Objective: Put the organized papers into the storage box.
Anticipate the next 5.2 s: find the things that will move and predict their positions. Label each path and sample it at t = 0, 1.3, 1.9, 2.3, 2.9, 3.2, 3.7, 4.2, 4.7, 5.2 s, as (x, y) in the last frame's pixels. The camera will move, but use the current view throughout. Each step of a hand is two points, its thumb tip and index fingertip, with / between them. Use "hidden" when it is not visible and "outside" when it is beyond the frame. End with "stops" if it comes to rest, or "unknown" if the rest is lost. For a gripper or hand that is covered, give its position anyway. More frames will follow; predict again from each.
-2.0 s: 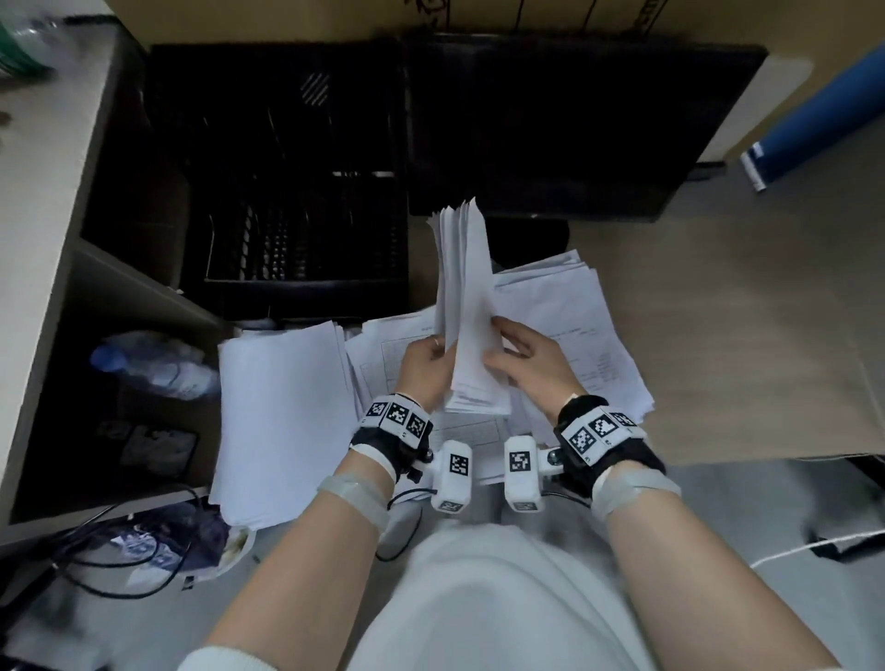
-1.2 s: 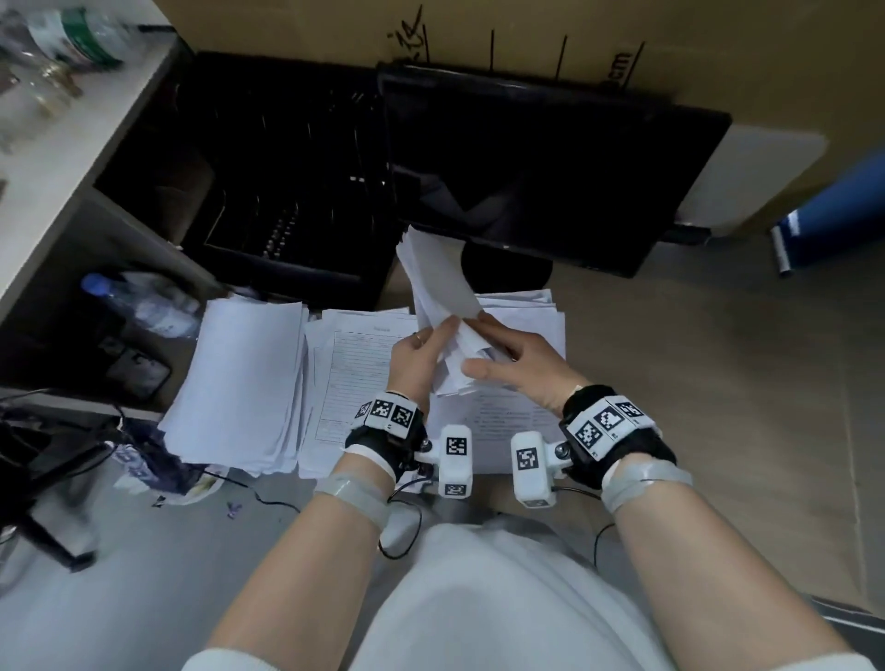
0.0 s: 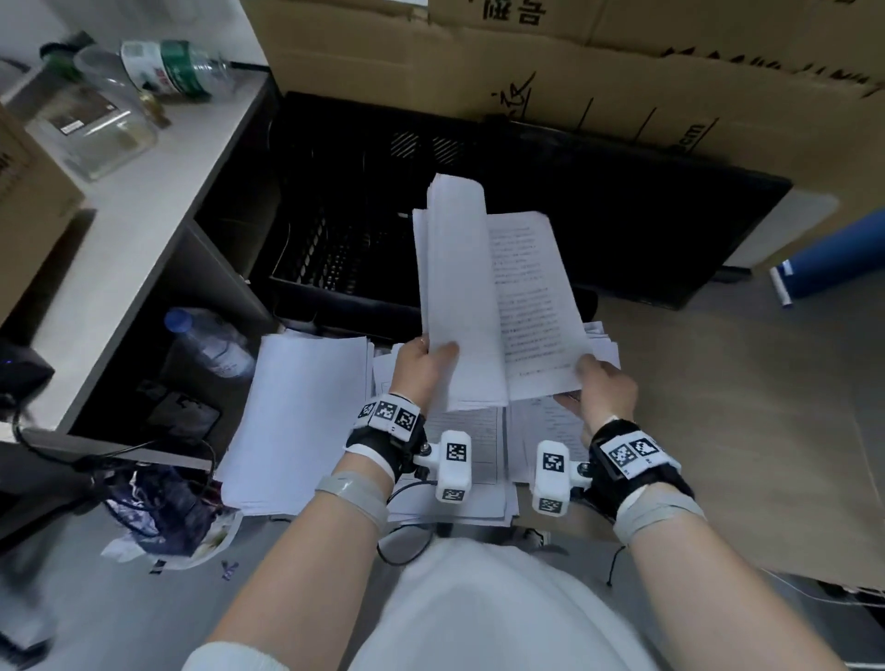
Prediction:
folded sheaf of white papers: (462, 293) (487, 348) (548, 379) (538, 371) (449, 347) (423, 362) (368, 381) (446, 371) (488, 360) (449, 360)
left hand: (454, 353)/(465, 343) (471, 401)/(471, 396) (532, 399)/(538, 413) (517, 405)/(514, 408) (457, 366)/(456, 377) (428, 388)/(430, 393) (368, 416)/(364, 425) (436, 392)/(431, 423) (482, 378)/(485, 406) (433, 385)/(429, 410)
right hand: (580, 358)/(569, 367) (606, 440)/(610, 430) (582, 392)/(578, 384) (563, 382)/(555, 391) (462, 373)/(492, 405) (457, 378)/(471, 413) (505, 441)/(508, 440) (464, 399)/(472, 392) (531, 359)/(519, 363) (531, 378)/(539, 384)

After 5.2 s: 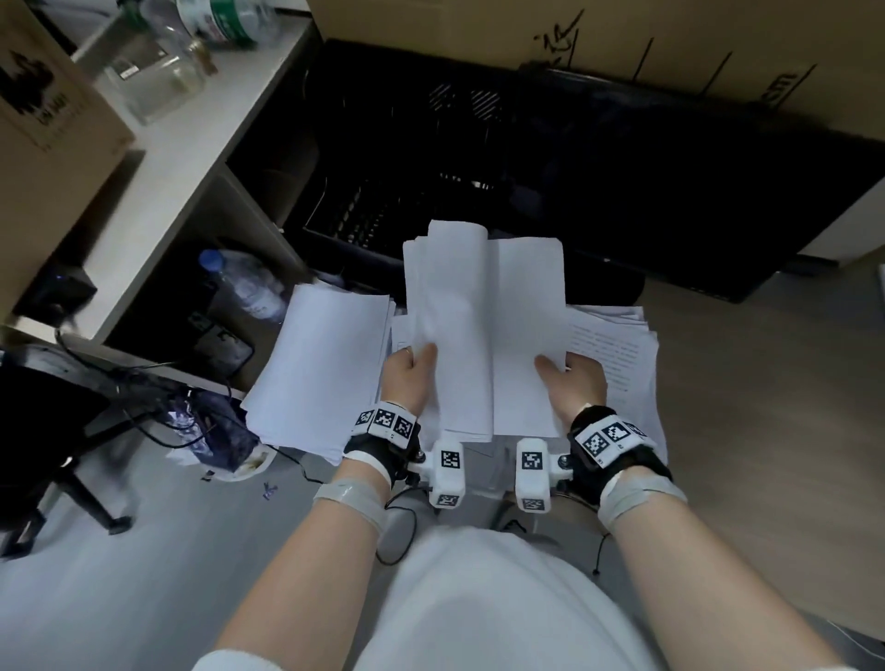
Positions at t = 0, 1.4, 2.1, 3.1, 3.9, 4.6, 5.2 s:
folded sheaf of white papers: (454, 325) (355, 310) (349, 288) (273, 325) (375, 322) (452, 268) (495, 251)
left hand: (433, 348)/(421, 371) (344, 320)/(342, 344) (336, 310)/(341, 310) (260, 350)/(248, 373) (370, 319)/(370, 347) (448, 293)/(451, 305) (503, 311)/(498, 306)
right hand: (540, 355)/(551, 363) (380, 334)/(391, 320) (392, 318)/(396, 317) (358, 387)/(370, 385) (368, 363)/(398, 321) (472, 322)/(492, 290) (569, 289)/(566, 291)

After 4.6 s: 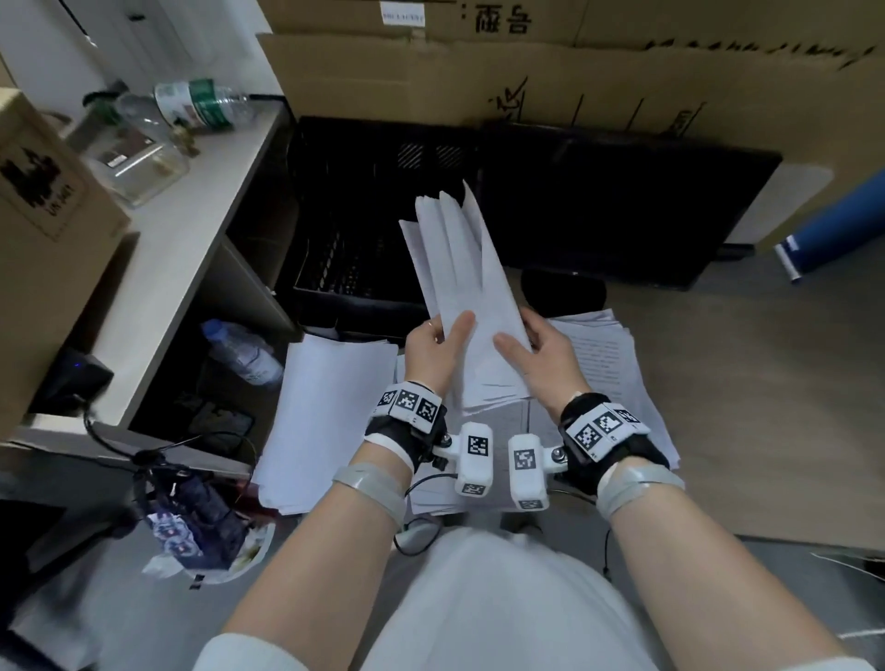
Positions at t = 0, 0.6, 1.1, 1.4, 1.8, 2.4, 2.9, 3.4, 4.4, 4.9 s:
folded sheaf of white papers: (467, 295) (499, 274) (450, 278) (371, 313) (373, 386) (431, 348) (493, 359) (511, 369) (477, 361) (449, 390)
left hand: (467, 317)/(471, 328) (518, 324)/(510, 322) (472, 326)/(464, 320) (399, 353)/(390, 357) (391, 422)/(376, 429) (451, 382)/(433, 386) (485, 366)/(491, 394) (515, 390)/(503, 411) (460, 358)/(470, 404) (458, 410)/(444, 434)
right hand: (496, 338)/(504, 308) (571, 295)/(563, 299) (558, 302)/(555, 306) (514, 347)/(508, 354) (519, 444)/(527, 438) (464, 392)/(472, 380) (555, 362)/(542, 373) (585, 396)/(581, 398) (510, 355)/(521, 361) (528, 410)/(533, 427)

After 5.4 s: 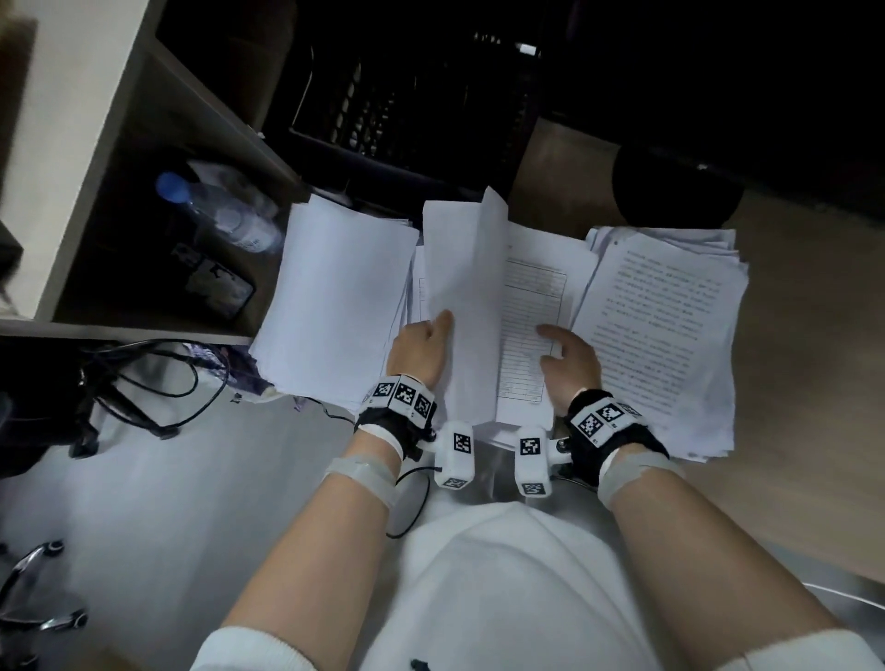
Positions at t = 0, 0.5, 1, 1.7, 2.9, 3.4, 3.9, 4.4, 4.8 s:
folded sheaf of white papers: (465, 302) (443, 309) (405, 289) (392, 284) hidden hidden hidden hidden hidden
stack of printed text pages: (660, 336) (660, 336) (660, 336) (660, 336) (644, 332) (710, 331) outside (793, 297) (774, 287)
left hand: (443, 308)/(442, 352) (427, 321)/(418, 351) (397, 313)/(401, 335) (408, 340)/(413, 319) (633, 364)/(589, 341) (670, 361)/(592, 333) (823, 264)/(821, 248) (772, 309)/(741, 284) (739, 302)/(730, 276)
right hand: (552, 361)/(540, 325) (524, 331)/(538, 337) (559, 339)/(578, 317) (422, 318)/(419, 310) (685, 346)/(737, 353) (751, 379)/(752, 359) outside outside (831, 328)/(837, 321)

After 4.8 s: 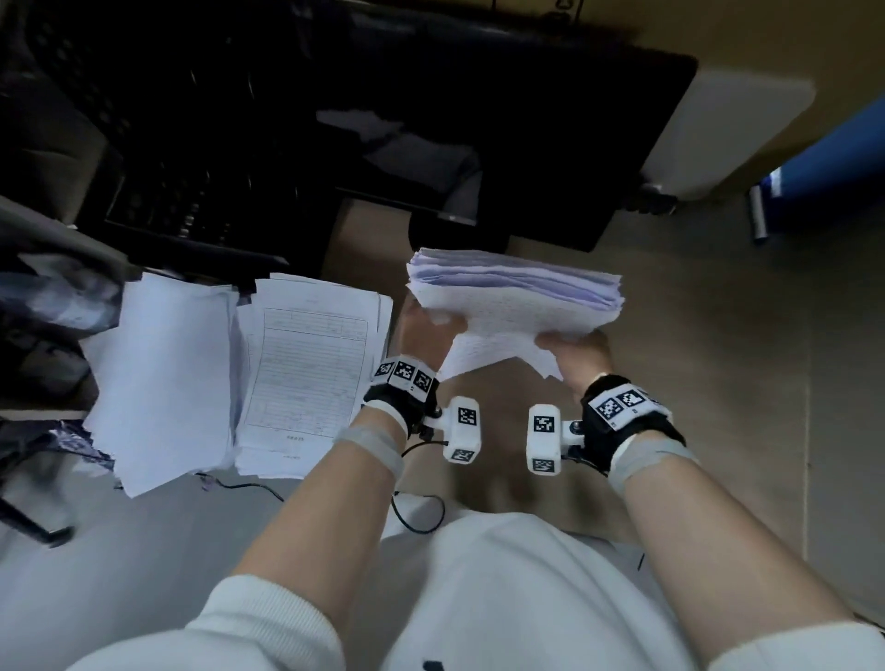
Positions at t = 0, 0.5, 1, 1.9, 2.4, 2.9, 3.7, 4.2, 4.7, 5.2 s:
stack of printed text pages: (514, 304) (530, 266) (543, 328) (337, 303) (234, 299) (59, 207) (164, 19) (227, 142) stops
stack of printed table forms: (307, 374) (307, 374) (307, 374) (307, 374) (307, 374) (307, 374) (307, 374) (307, 374) (302, 359) (333, 355)
left hand: (463, 319)/(450, 299) (469, 297)/(464, 286) (526, 335)/(533, 347) (297, 298)/(321, 320) (225, 334)/(200, 300) (113, 277)/(128, 284) (217, 148)/(192, 131) (207, 223)/(167, 201) (273, 383)/(253, 371) (303, 373)/(277, 356)
right hand: (538, 331)/(553, 325) (562, 308)/(557, 303) (548, 392)/(553, 301) (402, 281)/(404, 298) (286, 309)/(289, 304) (250, 270)/(277, 227) (190, 121)/(194, 77) (283, 213)/(295, 202) (332, 365)/(382, 377) (380, 374)/(387, 370)

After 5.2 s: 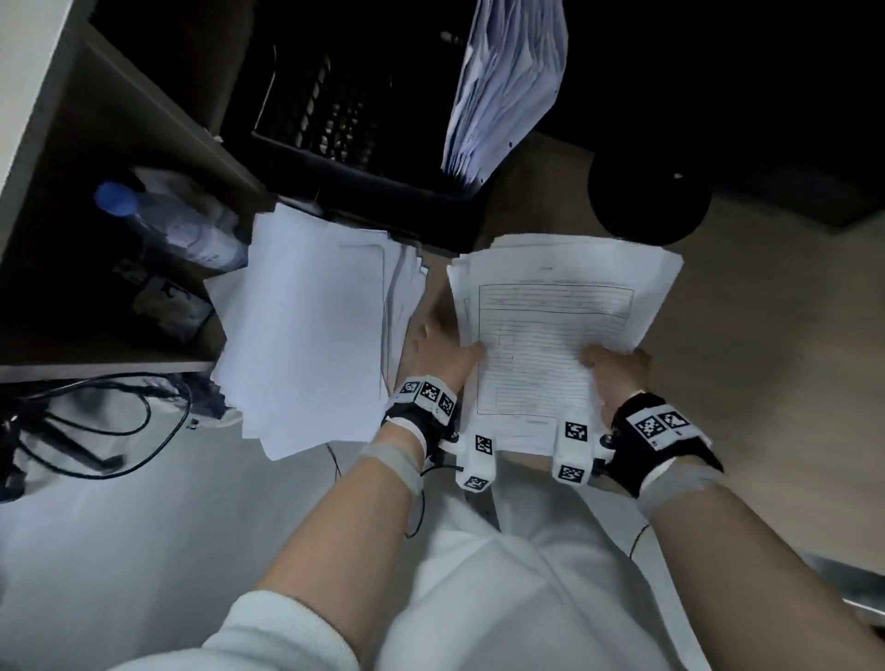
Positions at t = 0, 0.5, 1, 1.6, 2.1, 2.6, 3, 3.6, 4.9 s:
stack of printed table forms: (550, 336) (690, 230) (641, 318) (676, 252) (698, 231) (732, 225) (727, 285) (723, 275) (705, 260)
left hand: (481, 347)/(433, 320) (596, 264)/(588, 221) (610, 221)/(566, 226) (635, 258)/(593, 241) (612, 252)/(586, 251) (819, 272)/(750, 282) (750, 280)/(716, 316) (684, 286)/(686, 305) (654, 260)/(649, 261)
right hand: (580, 357)/(589, 354) (713, 297)/(722, 279) (669, 320)/(678, 314) (702, 279)/(713, 270) (777, 236)/(770, 246) (732, 334)/(771, 213) (792, 348)/(816, 253) (852, 303)/(856, 268) (849, 277)/(780, 252)

